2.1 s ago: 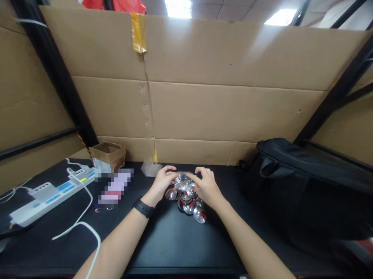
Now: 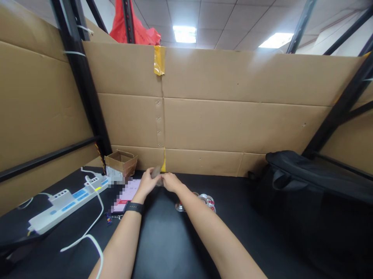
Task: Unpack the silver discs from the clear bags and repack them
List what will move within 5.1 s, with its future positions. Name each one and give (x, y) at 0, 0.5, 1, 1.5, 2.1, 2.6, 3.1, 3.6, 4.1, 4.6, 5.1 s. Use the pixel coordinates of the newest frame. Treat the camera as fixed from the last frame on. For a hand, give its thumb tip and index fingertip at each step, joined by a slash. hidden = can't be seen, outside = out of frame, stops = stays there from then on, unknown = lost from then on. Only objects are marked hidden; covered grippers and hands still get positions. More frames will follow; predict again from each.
stack of clear bags: (156, 172) (161, 178) stops
silver disc: (180, 206) (180, 206) (184, 207) (184, 205) (193, 196) (197, 194) (202, 199) (201, 198) (214, 188) (228, 189) (230, 189)
small red piece: hidden hidden hidden (183, 201) (192, 191) (198, 189) (193, 189) (188, 188) (183, 188) (174, 197) hidden
left hand: (159, 175)/(155, 169) (152, 169)/(147, 160) (182, 208)/(184, 202) (181, 214)/(186, 200) (188, 203)/(194, 180) (199, 201)/(193, 177) (205, 195)/(201, 186) (203, 194)/(199, 190) (180, 189)/(184, 188) (170, 197)/(172, 195) (188, 206)/(188, 208)
right hand: (164, 181)/(159, 181) (197, 175)/(191, 173) (216, 191)/(212, 189) (213, 195)/(209, 190) (200, 208)/(198, 195) (201, 203)/(200, 193) (207, 204)/(200, 187) (203, 204)/(197, 187) (216, 195)/(212, 180) (228, 193)/(225, 184) (227, 191)/(225, 184)

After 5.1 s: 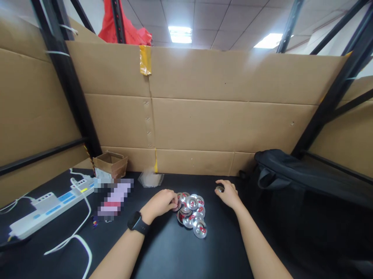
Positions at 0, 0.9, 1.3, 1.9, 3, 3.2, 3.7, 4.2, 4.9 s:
silver disc: (176, 204) (187, 200) (219, 187) hidden (222, 190) (222, 190) (222, 190) (222, 190) hidden
silver disc: hidden hidden (180, 197) (188, 204) (194, 189) (190, 196) (189, 194) (191, 194) (218, 184)
small red piece: hidden hidden hidden hidden (198, 189) (190, 193) hidden hidden (164, 197)
left hand: (176, 206)/(176, 208) (185, 198)/(185, 200) (161, 194)/(161, 195) (193, 208)/(195, 206) (187, 191)/(188, 188) (188, 195)/(191, 195) (193, 194)/(193, 196) (191, 198)/(190, 195) (163, 192)/(169, 191)
right hand: (217, 190)/(216, 183) (183, 209)/(183, 193) (215, 190)/(215, 185) (210, 190)/(207, 185) (196, 195)/(196, 183) (191, 200)/(192, 186) (193, 203)/(189, 188) (194, 202)/(190, 188) (218, 187)/(214, 181)

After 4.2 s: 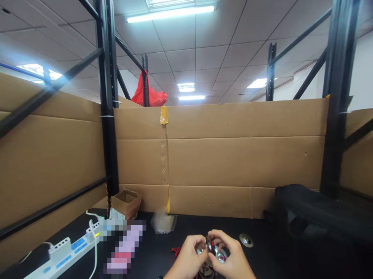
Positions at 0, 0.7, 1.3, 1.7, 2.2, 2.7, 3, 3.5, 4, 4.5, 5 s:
silver disc: (210, 244) (239, 230) (243, 240) (244, 241) (244, 241) (244, 241) (244, 241) (244, 241) (244, 241) hidden hidden
silver disc: hidden (195, 249) (195, 249) (203, 250) (201, 250) (198, 244) (206, 247) (209, 236) (210, 249) (228, 228) (243, 236)
small red piece: hidden hidden hidden hidden hidden (198, 234) (205, 240) (211, 233) (208, 240) (180, 239) (177, 250)
left hand: (210, 251)/(208, 246) (177, 240)/(183, 239) (195, 252)/(200, 240) (199, 248)/(202, 250) (200, 244)/(202, 248) (195, 233)/(199, 234) (202, 240)/(207, 240) (196, 232)/(197, 226) (208, 248)/(209, 248) (179, 234)/(180, 235) (173, 247)/(182, 248)
right hand: (214, 258)/(207, 236) (240, 235)/(235, 226) (246, 244)/(242, 240) (235, 236)/(230, 228) (219, 243)/(212, 240) (208, 253)/(205, 230) (206, 257)/(204, 240) (208, 247)/(212, 230) (210, 262)/(206, 234) (231, 238)/(226, 222) (244, 243)/(242, 230)

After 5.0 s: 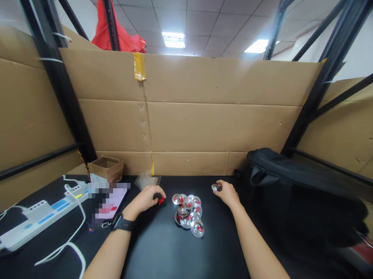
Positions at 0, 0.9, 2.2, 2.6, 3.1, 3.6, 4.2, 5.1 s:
silver disc: (182, 200) (182, 201) (198, 184) (216, 188) stops
silver disc: (177, 199) (177, 199) (177, 199) (177, 199) (178, 199) (190, 198) (193, 200) (188, 199)
small red piece: hidden hidden (175, 188) (162, 198) hidden hidden hidden hidden
small red piece: hidden hidden (177, 200) (177, 200) hidden hidden (187, 196) (187, 195)
left hand: (158, 199)/(166, 199) (183, 198)/(183, 199) (171, 184)/(171, 186) (159, 192)/(158, 195) (177, 197)/(178, 198) (185, 196)/(187, 197) stops
right hand: (217, 192)/(216, 184) (215, 191)/(214, 184) (198, 190)/(196, 178) (217, 192)/(215, 182) (214, 189)/(213, 184) (187, 203)/(182, 193) (189, 202)/(186, 203) (186, 201)/(188, 197)

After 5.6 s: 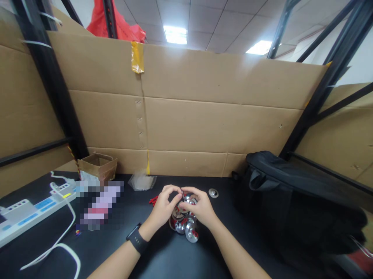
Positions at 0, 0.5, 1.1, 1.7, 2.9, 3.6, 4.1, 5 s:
silver disc: (183, 198) (197, 186) (212, 193) (213, 193) (213, 193) hidden hidden hidden
silver disc: hidden hidden (178, 215) (186, 205) (184, 195) (214, 192) stops
silver disc: hidden hidden hidden hidden hidden (183, 207) (182, 209) (185, 196)
small red piece: (175, 193) (167, 189) hidden hidden hidden hidden hidden hidden
small red piece: hidden hidden hidden (180, 201) (179, 194) (158, 199) (156, 199) hidden
left hand: (181, 194)/(182, 195) (165, 188)/(166, 189) (175, 208)/(179, 203) (179, 202)/(180, 199) (175, 192)/(177, 193) (155, 194)/(154, 197) (184, 210)/(187, 212) (173, 187)/(171, 190)
right hand: (181, 207)/(182, 189) (194, 192)/(195, 183) (212, 196)/(211, 191) (178, 214)/(175, 202) (184, 204)/(184, 190) (211, 194)/(211, 192) (211, 188)/(206, 186) (185, 200)/(186, 188)

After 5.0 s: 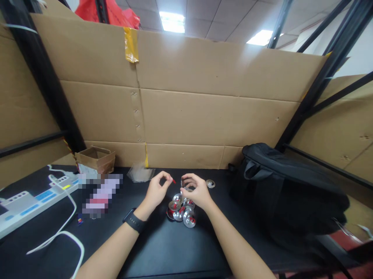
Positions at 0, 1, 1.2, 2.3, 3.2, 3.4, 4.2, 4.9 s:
silver disc: (182, 186) (210, 183) (210, 183) hidden hidden hidden hidden hidden
silver disc: (178, 200) (174, 205) (173, 205) (210, 182) (207, 178) (210, 183) (210, 183) hidden
silver disc: hidden hidden hidden (178, 200) (178, 198) (174, 194) (181, 186) (210, 183)
small red piece: (174, 181) (156, 188) hidden hidden hidden hidden hidden hidden
small red piece: hidden hidden (170, 205) (154, 185) (154, 186) hidden hidden hidden
small red piece: hidden hidden hidden hidden hidden hidden (175, 182) (156, 186)
left hand: (170, 177)/(169, 180) (156, 184)/(160, 185) (160, 184)/(163, 185) (151, 182)/(151, 184) (178, 199)/(178, 203) (174, 194)/(177, 195) (171, 181)/(173, 182) (153, 187)/(159, 184)
right hand: (182, 189)/(183, 178) (177, 212)/(173, 209) (175, 204)/(173, 206) (213, 176)/(213, 176) (204, 179)/(202, 178) (192, 185)/(188, 183) (182, 192)/(179, 179) (207, 183)/(209, 179)

